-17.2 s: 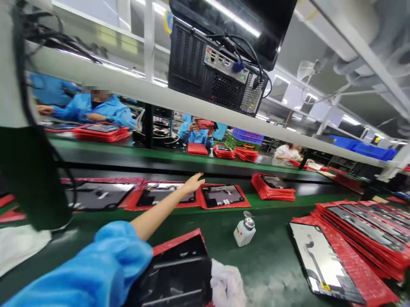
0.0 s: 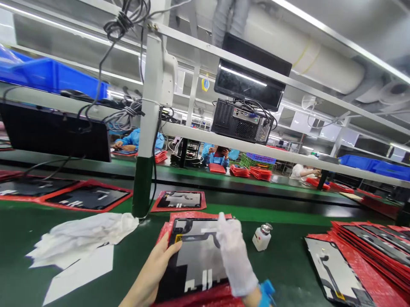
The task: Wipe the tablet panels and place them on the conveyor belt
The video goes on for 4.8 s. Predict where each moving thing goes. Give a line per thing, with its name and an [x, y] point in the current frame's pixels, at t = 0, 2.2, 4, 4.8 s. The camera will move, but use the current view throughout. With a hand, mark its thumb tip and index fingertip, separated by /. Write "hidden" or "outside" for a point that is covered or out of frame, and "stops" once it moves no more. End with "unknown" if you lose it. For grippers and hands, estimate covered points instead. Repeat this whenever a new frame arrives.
tablet panel: hidden [193, 262] [206, 257] [212, 251]
red bubble-wrap sleeve: hidden [178, 234] [243, 249] [255, 243]
small white wiping cloth: [224, 229] [226, 245] [187, 241] [195, 264]
right hand: [208, 237]/[205, 220] [225, 244]/[217, 241] [193, 239]/[182, 236] [195, 266]/[198, 258]

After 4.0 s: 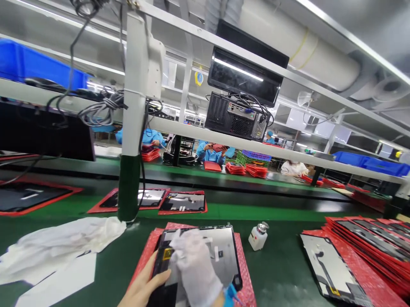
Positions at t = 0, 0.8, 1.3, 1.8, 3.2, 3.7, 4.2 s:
tablet panel: [200, 263] [205, 259] [219, 194] [209, 201] stops
red bubble-wrap sleeve: [240, 260] [253, 253] [239, 200] [224, 202] stops
tablet panel: hidden hidden [197, 245] [197, 245] [193, 259] [207, 217] [188, 276]
red bubble-wrap sleeve: hidden hidden [231, 244] [231, 244] [157, 257] [197, 269] [156, 247]
small white wiping cloth: [179, 245] [188, 269] [248, 246] hidden [208, 227] [234, 211] [220, 240]
left hand: [170, 263]/[166, 241] [176, 256]/[171, 237] [203, 189]/[203, 187] [188, 192]/[186, 191] [172, 249]/[163, 230] [168, 252]/[170, 241] [169, 262]/[162, 244]
right hand: [187, 242]/[174, 239] [188, 272]/[192, 262] [249, 240]/[245, 246] unknown

